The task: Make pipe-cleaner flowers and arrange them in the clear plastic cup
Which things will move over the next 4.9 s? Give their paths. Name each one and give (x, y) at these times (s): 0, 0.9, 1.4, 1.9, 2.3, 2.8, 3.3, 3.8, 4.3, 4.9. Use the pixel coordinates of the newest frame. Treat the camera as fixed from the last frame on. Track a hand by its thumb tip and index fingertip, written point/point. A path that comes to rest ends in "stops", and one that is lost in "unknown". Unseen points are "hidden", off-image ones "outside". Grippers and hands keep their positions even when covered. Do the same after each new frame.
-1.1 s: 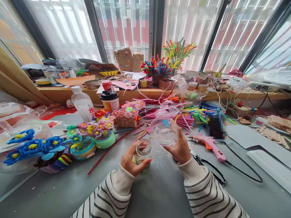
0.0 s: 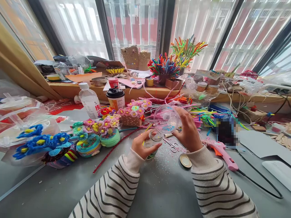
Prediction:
clear plastic cup with blue print: (166, 120) (164, 123) (163, 123) (164, 122) (164, 123) (166, 122) (166, 121) (165, 119) (163, 117) (160, 118)
right hand: (174, 127)/(174, 108) (174, 127)/(171, 108) (175, 127)/(171, 109) (175, 126)/(169, 110) (176, 126)/(169, 110) (176, 124)/(167, 112) (175, 124)/(165, 113) (170, 124)/(159, 115) (167, 124)/(154, 118) (165, 124)/(148, 121)

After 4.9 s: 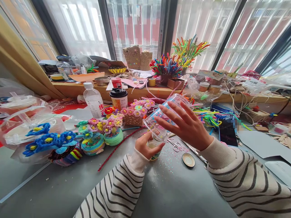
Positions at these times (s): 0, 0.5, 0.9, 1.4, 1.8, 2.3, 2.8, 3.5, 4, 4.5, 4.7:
small glass jar with green label: (156, 144) (157, 144) (157, 144) (157, 144) (157, 144) (157, 145) (157, 145) (157, 144) (156, 144) (145, 138) (143, 136)
clear plastic cup with blue print: (165, 117) (166, 115) (166, 116) (167, 116) (169, 116) (170, 116) (171, 115) (173, 115) (169, 118) (172, 128) (173, 130)
left hand: (164, 143)/(159, 134) (164, 143)/(158, 132) (163, 143)/(158, 132) (163, 143)/(158, 132) (164, 143)/(158, 133) (163, 143)/(158, 132) (164, 143)/(158, 133) (163, 143)/(159, 132) (163, 143)/(158, 132) (151, 135)/(147, 127) (148, 133)/(143, 126)
right hand: (169, 123)/(154, 120) (170, 122)/(156, 117) (169, 122)/(157, 116) (170, 121)/(158, 114) (171, 121)/(160, 114) (171, 122)/(159, 116) (172, 122)/(161, 116) (174, 122)/(163, 118) (173, 122)/(166, 111) unknown

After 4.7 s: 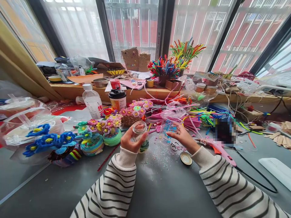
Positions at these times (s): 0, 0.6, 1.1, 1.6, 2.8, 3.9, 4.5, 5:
small glass jar with green label: (141, 136) (141, 136) (142, 137) (147, 153) (162, 168) (165, 167) (166, 162) (167, 168)
dark green metal jar lid: (186, 159) (186, 159) (186, 159) (188, 160) (169, 159) (175, 156) stops
clear plastic cup with blue print: (170, 130) (168, 138) (173, 137) stops
left hand: (146, 133)/(141, 126) (147, 133)/(142, 126) (148, 134)/(143, 127) (152, 151)/(148, 141) (168, 169)/(170, 156) (172, 178)/(165, 155) (167, 168)/(165, 151) (176, 180)/(168, 159)
right hand: (167, 133)/(171, 124) (168, 152)/(169, 128) (186, 170)/(189, 154) (189, 168)/(187, 155) (163, 171)/(170, 157) (169, 162)/(172, 151) (174, 150)/(176, 150) (180, 171)/(172, 148)

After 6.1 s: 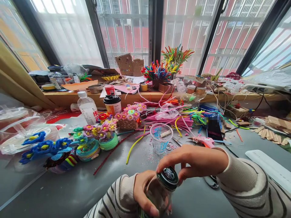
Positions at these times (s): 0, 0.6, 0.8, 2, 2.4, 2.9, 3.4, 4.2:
small glass jar with green label: (159, 194) (156, 195) (155, 194) (154, 133) (172, 95) (160, 81) (152, 83) (153, 84)
dark green metal jar lid: (168, 177) (165, 181) (161, 179) (152, 114) (175, 76) (162, 71) (152, 75) (153, 77)
left hand: outside/(169, 205) outside/(163, 205) outside/(164, 197) (166, 146)/(161, 125) (140, 121)/(140, 116) (140, 128)/(140, 125) (139, 130)/(142, 128) (142, 133)/(145, 129)
right hand: (173, 182)/(157, 175) (163, 212)/(158, 178) (161, 199)/(158, 181) (154, 157)/(160, 142) (170, 105)/(172, 108) (158, 88)/(161, 92) (150, 89)/(153, 90) unknown

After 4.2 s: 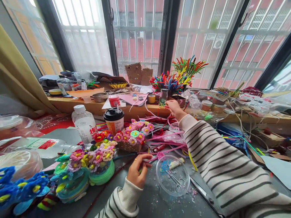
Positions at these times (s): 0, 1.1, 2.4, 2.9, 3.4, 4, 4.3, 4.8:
clear plastic cup with blue print: (172, 178) (165, 174) (159, 162) (176, 178) (142, 148) (163, 161) (157, 155) (158, 157)
left hand: (148, 164)/(152, 158) (162, 172)/(167, 161) (164, 174)/(157, 160) (176, 211)/(170, 168) (151, 167)/(142, 152) (167, 181)/(155, 157) (163, 172)/(151, 155) (165, 173)/(152, 155)

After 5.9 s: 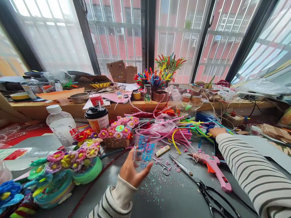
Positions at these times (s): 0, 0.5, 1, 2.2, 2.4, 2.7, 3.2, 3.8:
clear plastic cup with blue print: (145, 149) (145, 152) (145, 150) (140, 147) (137, 146) (134, 146) (137, 146) (139, 147)
white paper tissue: hidden hidden hidden hidden (234, 141) (172, 117) (161, 128) (163, 117)
left hand: (149, 162)/(138, 148) (150, 163)/(139, 148) (151, 164)/(139, 149) (147, 158)/(137, 148) (145, 157)/(134, 147) (143, 157)/(133, 146) (145, 158)/(135, 147) (146, 158)/(136, 149)

